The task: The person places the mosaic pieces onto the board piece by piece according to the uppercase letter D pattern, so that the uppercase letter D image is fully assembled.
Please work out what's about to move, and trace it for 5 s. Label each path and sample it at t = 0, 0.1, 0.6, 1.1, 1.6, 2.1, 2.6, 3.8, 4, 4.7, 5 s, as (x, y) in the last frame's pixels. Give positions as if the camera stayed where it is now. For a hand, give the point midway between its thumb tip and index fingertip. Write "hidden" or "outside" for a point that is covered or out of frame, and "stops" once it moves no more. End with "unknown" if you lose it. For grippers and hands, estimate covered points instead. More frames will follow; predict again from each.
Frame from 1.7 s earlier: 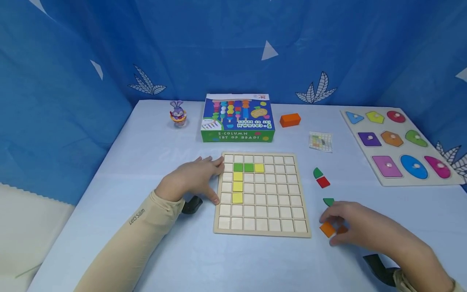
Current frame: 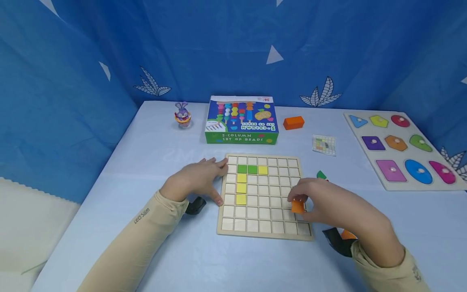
orange square tile: (298, 207) (291, 205) (265, 204) (244, 212) stops
right hand: (294, 216) (288, 212) (262, 210) (241, 217) (240, 216) (239, 217) (239, 215) (311, 227) (331, 231) (345, 245) (345, 243)

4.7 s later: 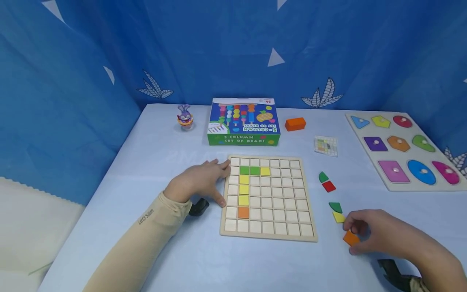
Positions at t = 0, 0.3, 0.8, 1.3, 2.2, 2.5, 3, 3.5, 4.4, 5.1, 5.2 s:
orange square tile: (351, 238) (350, 237) (331, 220) (280, 211) (257, 213) stops
right hand: (348, 245) (348, 244) (329, 228) (279, 219) (253, 218) (253, 219) (253, 220) (253, 218) (301, 206) (340, 229) (339, 229)

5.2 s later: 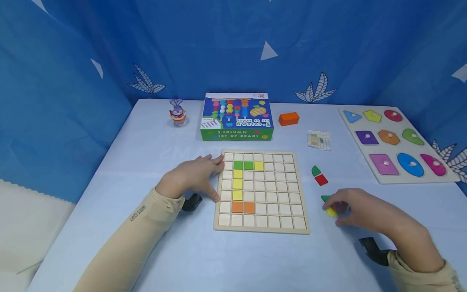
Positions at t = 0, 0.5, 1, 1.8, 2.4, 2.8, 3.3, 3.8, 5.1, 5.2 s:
yellow quarter-circle tile: (331, 212) (321, 214) (321, 214) (279, 198) (266, 207) (262, 209) stops
right hand: (331, 222) (328, 221) (323, 222) (280, 205) (266, 213) (262, 215) (259, 213) (271, 198) (316, 173) (317, 171)

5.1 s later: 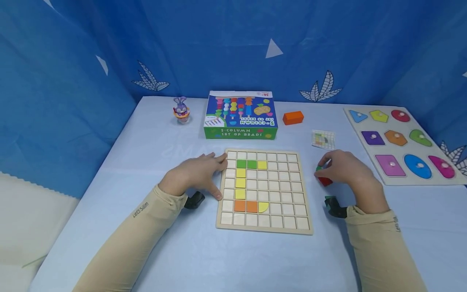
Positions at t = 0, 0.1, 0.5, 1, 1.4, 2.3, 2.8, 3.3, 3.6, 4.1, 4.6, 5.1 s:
green quarter-circle tile: (320, 170) (320, 168) (320, 165) (306, 166) (287, 171) (275, 175) stops
right hand: (320, 173) (321, 171) (321, 167) (306, 165) (287, 171) (273, 179) (276, 178) (279, 179) (291, 175) (318, 181) (324, 186) (323, 185)

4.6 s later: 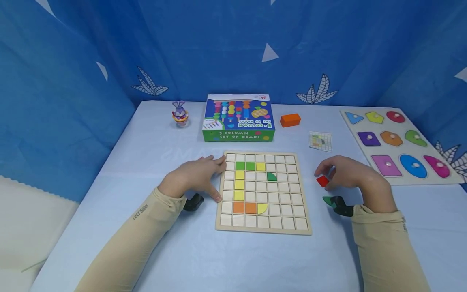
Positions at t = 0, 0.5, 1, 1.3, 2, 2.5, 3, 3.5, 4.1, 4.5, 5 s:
red square tile: (323, 181) (321, 181) (301, 179) (277, 185) (273, 186) stops
right hand: (322, 186) (320, 185) (298, 183) (276, 189) (271, 191) (271, 192) (286, 194) (325, 208) (326, 209) (328, 201) (327, 206)

